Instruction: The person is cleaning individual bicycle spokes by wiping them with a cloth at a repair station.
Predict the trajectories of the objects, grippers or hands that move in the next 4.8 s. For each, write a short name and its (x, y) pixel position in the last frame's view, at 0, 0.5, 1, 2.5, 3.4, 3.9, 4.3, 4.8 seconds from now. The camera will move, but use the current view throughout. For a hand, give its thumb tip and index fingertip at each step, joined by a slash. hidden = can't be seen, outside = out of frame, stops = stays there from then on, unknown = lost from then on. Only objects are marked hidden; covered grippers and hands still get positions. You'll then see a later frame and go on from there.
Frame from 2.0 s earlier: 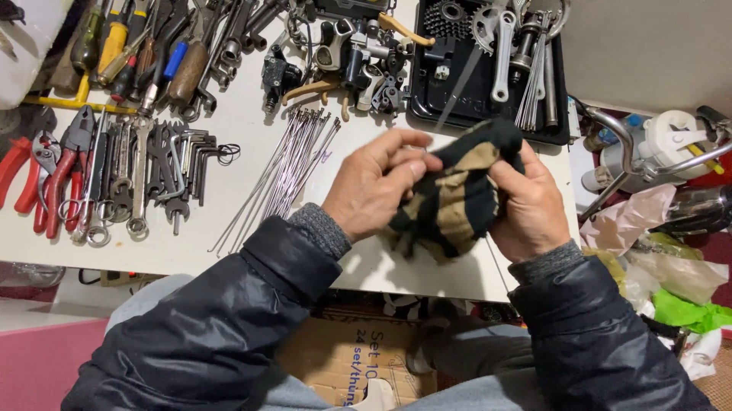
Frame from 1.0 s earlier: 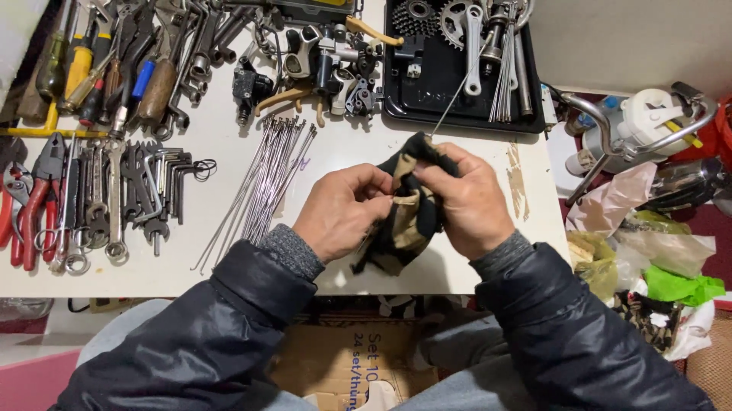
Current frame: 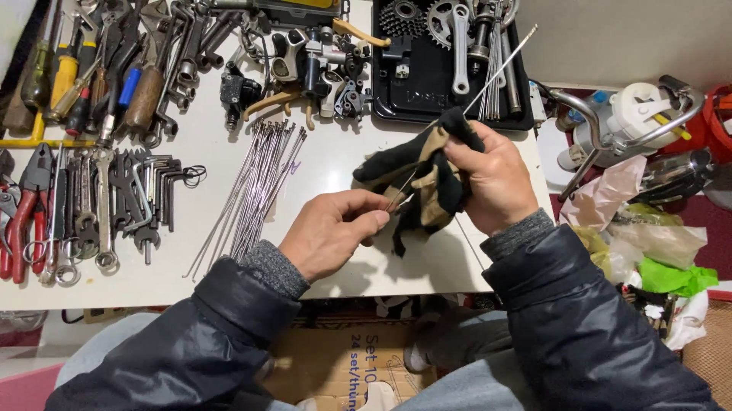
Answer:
black and tan camouflage cloth: (423, 177) (450, 155) (418, 166) (390, 186) (398, 180) (422, 161) (431, 148) (397, 183)
silver bicycle spoke: (463, 116) (468, 128) (456, 109) (423, 110) (428, 116) (449, 104) (443, 150) (421, 125)
left hand: (383, 216)/(391, 209) (378, 206)/(380, 198) (374, 204)/(371, 196) (376, 198)/(386, 190) (381, 223)/(379, 214) (383, 209)/(386, 206) (396, 245)/(399, 238) (385, 211)/(377, 203)
right hand: (436, 145)/(439, 135) (475, 114)/(477, 110) (436, 125)/(440, 118) (404, 140)/(402, 130) (421, 127)/(417, 118) (436, 126)/(423, 109) (477, 101)/(472, 88) (401, 147)/(401, 131)

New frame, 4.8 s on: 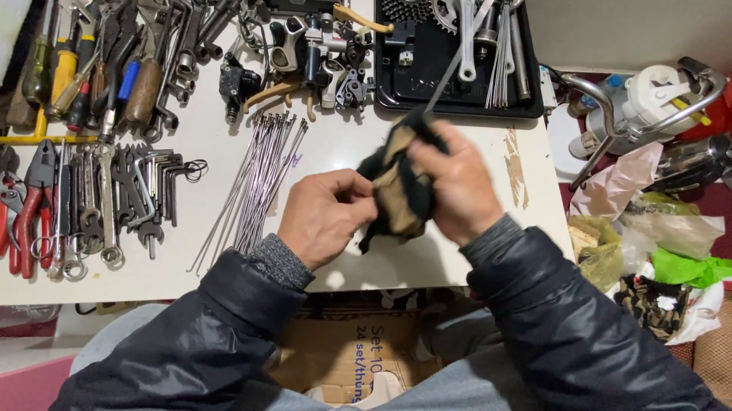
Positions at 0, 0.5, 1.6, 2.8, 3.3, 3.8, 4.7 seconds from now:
black and tan camouflage cloth: (400, 177) (465, 127) (411, 181) (431, 174) (410, 197) (400, 214) (414, 195)
silver bicycle spoke: (426, 116) (442, 160) (422, 134) (427, 171) (406, 166) (390, 179) (311, 198)
left hand: (389, 205)/(380, 198) (390, 229)/(394, 224) (379, 203)/(386, 203) (399, 203)/(395, 179) (393, 146)/(404, 136) (376, 123)/(382, 125) (388, 180)/(383, 189)
right hand: (404, 140)/(405, 124) (496, 74)/(492, 75) (415, 144)/(417, 135) (445, 144)/(460, 140) (405, 164)/(404, 150) (395, 190)/(398, 191) (436, 193)/(414, 167)

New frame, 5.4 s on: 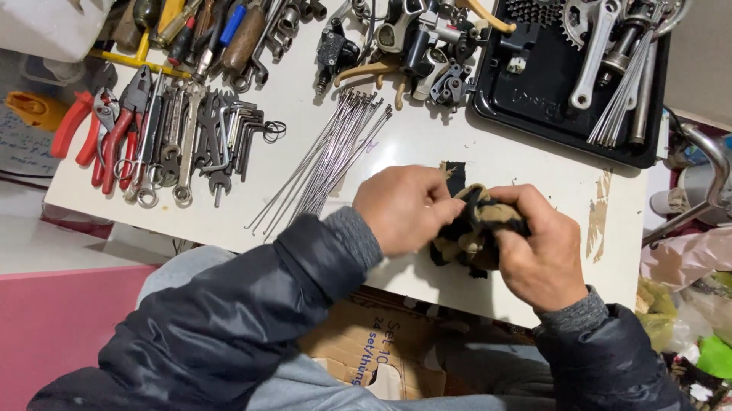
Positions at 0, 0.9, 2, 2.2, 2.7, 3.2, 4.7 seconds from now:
black and tan camouflage cloth: (471, 226) (476, 232) (471, 229) (476, 239) (478, 228) (475, 240) (517, 198)
silver bicycle spoke: (372, 205) (360, 189) (368, 211) (367, 195) (383, 207) (360, 191) (509, 186)
left hand: (459, 203)/(442, 215) (462, 199)/(442, 198) (454, 204)/(434, 214) (467, 202)/(442, 204) (445, 190)/(430, 205) (469, 204)/(442, 213) (454, 205)/(462, 204)
right hand: (501, 227)/(480, 201) (506, 206)/(504, 182) (501, 219)/(494, 199) (499, 214)/(485, 195) (522, 209)/(516, 182) (500, 205)/(495, 202) (560, 156)/(559, 148)

